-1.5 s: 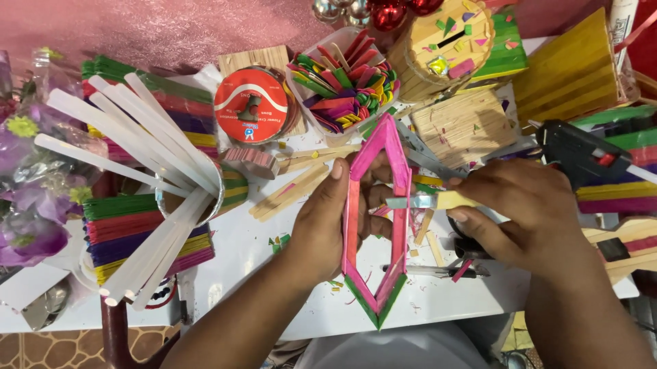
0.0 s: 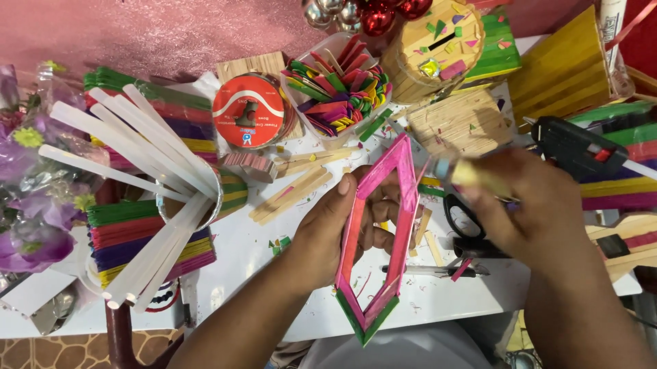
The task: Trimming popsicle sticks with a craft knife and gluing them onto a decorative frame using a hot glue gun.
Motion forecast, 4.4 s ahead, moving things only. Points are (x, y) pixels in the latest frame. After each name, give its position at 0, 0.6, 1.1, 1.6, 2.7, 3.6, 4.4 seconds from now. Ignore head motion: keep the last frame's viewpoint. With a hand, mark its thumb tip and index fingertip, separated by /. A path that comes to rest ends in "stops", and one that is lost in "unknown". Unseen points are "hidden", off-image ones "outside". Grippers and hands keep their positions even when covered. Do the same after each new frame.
pink and green popsicle stick frame: (378, 238) (352, 206) (344, 202) (376, 212) (401, 222) (409, 218) (417, 215)
yellow-handled craft knife: (464, 172) (424, 233) stops
green popsicle stick: (431, 191) (431, 191) (412, 188) (443, 148) (407, 190) (424, 195) (429, 187)
left hand: (348, 180)/(404, 179) (334, 192)/(378, 158) (320, 178)/(379, 139) (339, 164)/(401, 156) (393, 186)/(426, 200) (397, 196)/(423, 194) (398, 194)/(411, 176)
right hand: (468, 189)/(469, 171) (437, 188)/(429, 166) (422, 193)/(428, 185) (468, 177)/(481, 175) (439, 206)/(439, 194) (447, 201)/(447, 185) (454, 191)/(456, 183)

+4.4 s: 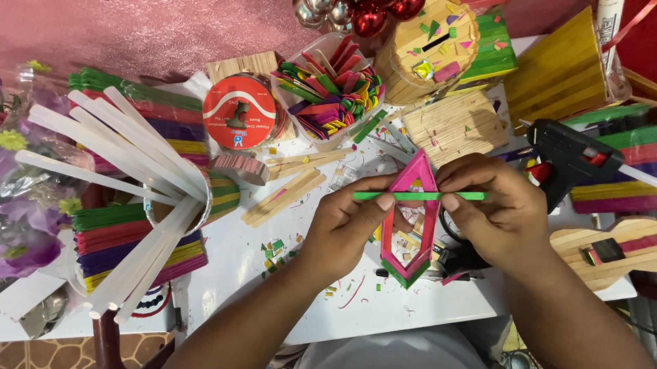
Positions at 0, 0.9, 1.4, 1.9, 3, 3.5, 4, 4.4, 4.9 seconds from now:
green popsicle stick: (418, 196) (419, 192) (417, 191) (416, 193) (415, 192) (415, 193) (412, 189) (412, 182) (415, 182)
left hand: (390, 198)/(404, 180) (382, 195)/(402, 181) (377, 195)/(402, 179) (380, 197)/(399, 179) (380, 195)/(400, 179) (379, 193)/(400, 177) (380, 193)/(397, 175) (384, 200)/(401, 181) (382, 191)/(396, 183)
right hand: (447, 196)/(449, 187) (449, 190)/(446, 182) (449, 190)/(443, 180) (448, 192)/(446, 183) (447, 189)/(442, 181) (446, 192)/(442, 181) (443, 196)/(446, 176) (444, 191)/(445, 170) (446, 196)/(449, 174)

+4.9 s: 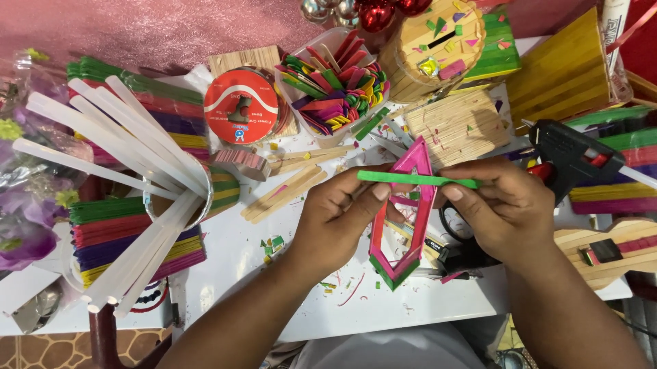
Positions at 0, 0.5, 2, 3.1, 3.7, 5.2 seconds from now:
pink and green popsicle stick frame: (403, 214) (403, 211) (403, 213) (405, 214) (405, 214) (410, 198)
green popsicle stick: (418, 179) (412, 184) (411, 188) (411, 188) (411, 187) (399, 198)
left hand: (386, 188)/(400, 180) (388, 193)/(393, 167) (382, 190)/(395, 171) (379, 189)/(396, 169) (379, 188)/(398, 170) (390, 190)/(386, 176)
right hand: (449, 194)/(452, 172) (446, 192)/(442, 176) (448, 191)/(441, 179) (450, 190)/(443, 178) (450, 190)/(444, 178) (410, 231)/(401, 229)

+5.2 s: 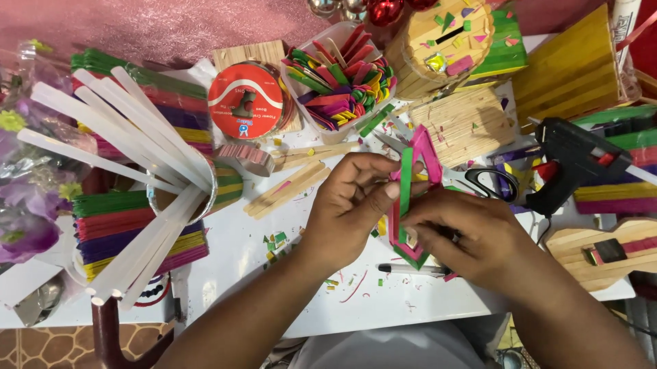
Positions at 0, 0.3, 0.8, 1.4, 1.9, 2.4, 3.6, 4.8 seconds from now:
pink and green popsicle stick frame: (416, 195) (413, 193) (406, 186) (407, 186) (409, 188) (404, 203) (401, 207) (400, 214)
green popsicle stick: (404, 195) (401, 192) (400, 190) (398, 193) (397, 193) (438, 174) (408, 182) (405, 186)
left hand: (396, 187)/(392, 172) (390, 183)/(392, 170) (397, 189)/(396, 168) (392, 186)/(399, 159) (388, 182)/(398, 161) (388, 180)/(404, 167) (389, 179)/(402, 168) (386, 181)/(393, 174)
right hand: (415, 228)/(406, 226) (410, 227)/(403, 223) (408, 224)/(401, 216) (403, 225)/(400, 218) (400, 224)/(398, 216) (458, 203)/(455, 184) (452, 195)/(450, 182) (435, 205)/(440, 192)

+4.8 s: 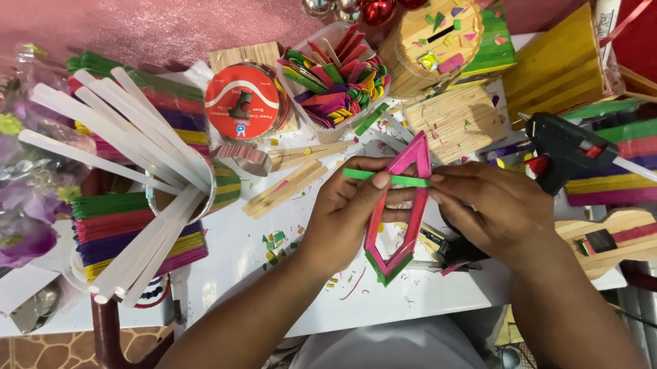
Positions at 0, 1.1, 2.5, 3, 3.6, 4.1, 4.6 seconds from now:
pink and green popsicle stick frame: (397, 209) (392, 219) (417, 245) (411, 254) (401, 245) (402, 242) (398, 225)
green popsicle stick: (402, 180) (402, 183) (410, 176) (444, 170) (455, 190) stops
black hot glue gun: (566, 147) (566, 147) (566, 147) (566, 147) (566, 147) (572, 149) (621, 226)
left hand: (383, 177)/(390, 170) (387, 178)/(392, 165) (385, 191)/(405, 147) (384, 202)/(407, 152) (382, 203)/(403, 158) (383, 198)/(407, 159) (382, 194)/(408, 175)
right hand: (431, 199)/(436, 186) (441, 200)/(437, 187) (450, 192)/(440, 178) (451, 176)/(447, 159) (621, 208)/(613, 210) (542, 185)/(560, 194) (577, 249)/(556, 199)

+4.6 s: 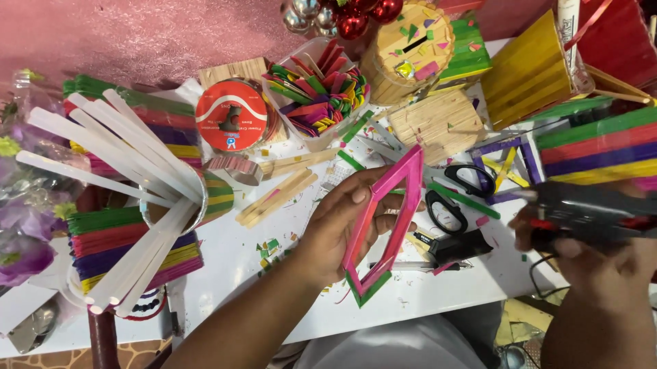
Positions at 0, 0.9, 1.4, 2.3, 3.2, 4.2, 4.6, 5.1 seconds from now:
black hot glue gun: (587, 213) (493, 216) (491, 217) (484, 224) (491, 224) (489, 226) (476, 224) (439, 223)
left hand: (366, 195)/(391, 176) (367, 195)/(393, 179) (366, 195)/(391, 182) (363, 192)/(388, 182) (362, 191)/(389, 183) (362, 190)/(390, 183) (376, 193)/(392, 192) (379, 198)/(392, 194)
right hand: (556, 239)/(535, 193) (495, 239)/(478, 218) (493, 239)/(479, 221) (489, 243)/(478, 232) (497, 243)/(484, 228) (498, 245)/(483, 220) (490, 245)/(477, 226) (467, 244)/(458, 233)

